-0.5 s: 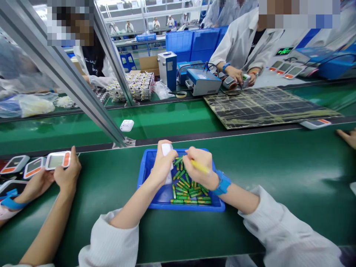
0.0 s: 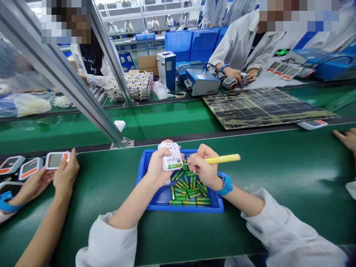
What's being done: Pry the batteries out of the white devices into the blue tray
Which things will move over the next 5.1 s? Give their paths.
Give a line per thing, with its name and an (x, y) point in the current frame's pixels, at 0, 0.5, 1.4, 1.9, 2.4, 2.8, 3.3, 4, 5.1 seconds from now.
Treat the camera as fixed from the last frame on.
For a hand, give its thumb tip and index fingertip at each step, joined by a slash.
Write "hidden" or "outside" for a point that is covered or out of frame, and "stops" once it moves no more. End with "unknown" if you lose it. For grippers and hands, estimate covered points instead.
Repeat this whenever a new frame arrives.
yellow pry tool: (218, 159) (203, 147) (190, 113) (178, 116) (213, 153) (212, 162) (208, 154) (214, 158) (203, 163)
white device: (171, 156) (168, 155) (181, 116) (178, 119) (170, 120) stops
white device: hidden hidden hidden (144, 171) (144, 171) (144, 171) (144, 171) (144, 171) (178, 171)
left hand: (172, 154)/(171, 143) (173, 154)/(167, 140) (156, 137)/(156, 133) (147, 147)/(144, 146) (158, 191)/(179, 178) (160, 184)/(179, 169) (161, 180)/(175, 165) (160, 179)/(174, 164) (181, 162)/(183, 149)
right hand: (189, 157)/(200, 162) (186, 151)/(195, 150) (178, 119)/(190, 114) (174, 119)/(179, 115) (203, 153)/(211, 151) (203, 165)/(207, 163) (198, 158)/(201, 151) (203, 156)/(211, 155) (176, 165)/(189, 159)

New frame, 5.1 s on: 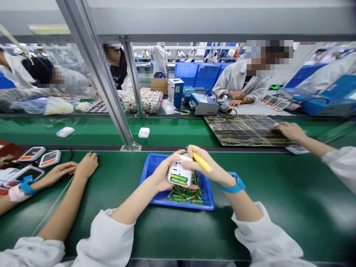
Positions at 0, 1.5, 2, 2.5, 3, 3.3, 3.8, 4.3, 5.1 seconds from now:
yellow pry tool: (201, 162) (215, 168) (214, 173) (214, 158) (192, 161) (191, 133) (178, 129) (193, 129) (205, 166)
white device: (180, 171) (177, 165) (178, 164) (176, 163) (173, 158) (177, 134) (177, 132) (164, 130) (164, 130)
white device: (170, 181) (170, 181) (170, 181) (170, 181) (170, 181) (170, 181) (167, 181) (173, 170) (175, 157)
left hand: (185, 159)/(186, 153) (176, 158)/(180, 154) (175, 157)/(181, 154) (181, 157)/(178, 154) unknown
right hand: (181, 161)/(190, 159) (192, 169)/(201, 174) (191, 171)/(200, 176) (195, 153)/(201, 157) (176, 165)/(188, 157) (180, 135)/(189, 134) (175, 131)/(181, 128) (184, 122)/(181, 130) (182, 157)/(193, 165)

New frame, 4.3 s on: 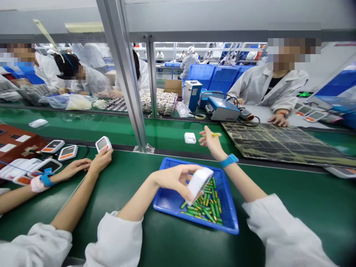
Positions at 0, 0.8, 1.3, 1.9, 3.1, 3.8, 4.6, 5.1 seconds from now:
yellow pry tool: (214, 135) (236, 183) (219, 190) (235, 175) (206, 167) (209, 139) (212, 150) (225, 161)
white device: (199, 184) (202, 166) (196, 164) (202, 167) (202, 162) (208, 136) (201, 135) (201, 135)
left hand: (195, 202)/(209, 177) (197, 162)/(197, 151) (199, 167)/(190, 154) (191, 169)/(193, 156) (195, 156)/(186, 146) (193, 157)/(193, 155) unknown
right hand: (204, 127)/(199, 135) (208, 169)/(220, 180) (209, 172)/(215, 184) (211, 168)/(220, 174) (191, 170)/(198, 163) (203, 137)/(208, 139) (208, 143)/(208, 147) (223, 152)/(221, 159)

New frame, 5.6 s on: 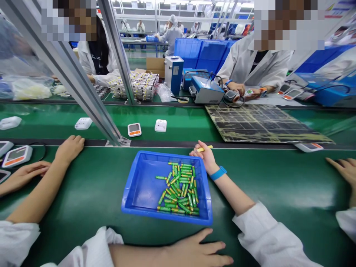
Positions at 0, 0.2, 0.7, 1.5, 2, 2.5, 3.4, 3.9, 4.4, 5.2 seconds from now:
left hand: outside outside (210, 266)/outside (211, 266)/outside outside outside outside outside (211, 266)/outside (212, 265)/(223, 261)

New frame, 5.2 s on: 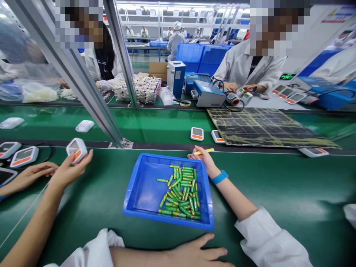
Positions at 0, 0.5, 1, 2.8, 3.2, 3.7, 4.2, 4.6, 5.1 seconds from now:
yellow pry tool: (202, 152) (203, 152) (204, 152) (222, 150) (196, 178) (188, 203) (205, 177) (207, 184) (202, 167)
white device: (77, 150) (77, 150) (77, 150) (166, 163) (165, 177) (161, 174) (163, 172) (163, 173) (158, 172)
left hand: outside (138, 209)/(144, 198) unknown
right hand: (195, 145)/(197, 153) (194, 145)/(198, 153) (194, 145)/(197, 152) (212, 142)/(216, 148) (167, 174)/(179, 180) (169, 183)/(175, 194) (180, 174)/(189, 180) (180, 177)/(189, 184) (185, 158)/(184, 161)

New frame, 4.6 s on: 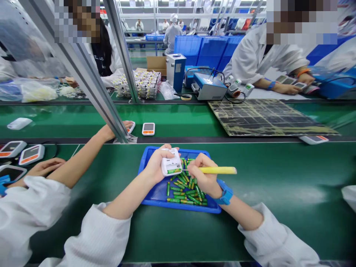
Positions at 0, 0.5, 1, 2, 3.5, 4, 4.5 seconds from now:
yellow pry tool: (214, 171) (209, 154) (188, 153) (187, 125) (205, 136) stops
white device: (171, 162) (168, 159) (171, 146) (181, 118) (162, 118) stops
left hand: (173, 158)/(169, 149) (178, 155)/(170, 149) (177, 149)/(168, 135) (183, 166)/(184, 159) (217, 247)/(230, 238) (219, 250)/(227, 238) (200, 216)/(211, 207)
right hand: (188, 166)/(196, 172) (192, 147)/(190, 150) (173, 158)/(182, 150) (181, 121)/(185, 125) (195, 128)/(189, 135) (192, 130)/(188, 135) (193, 131)/(189, 135)

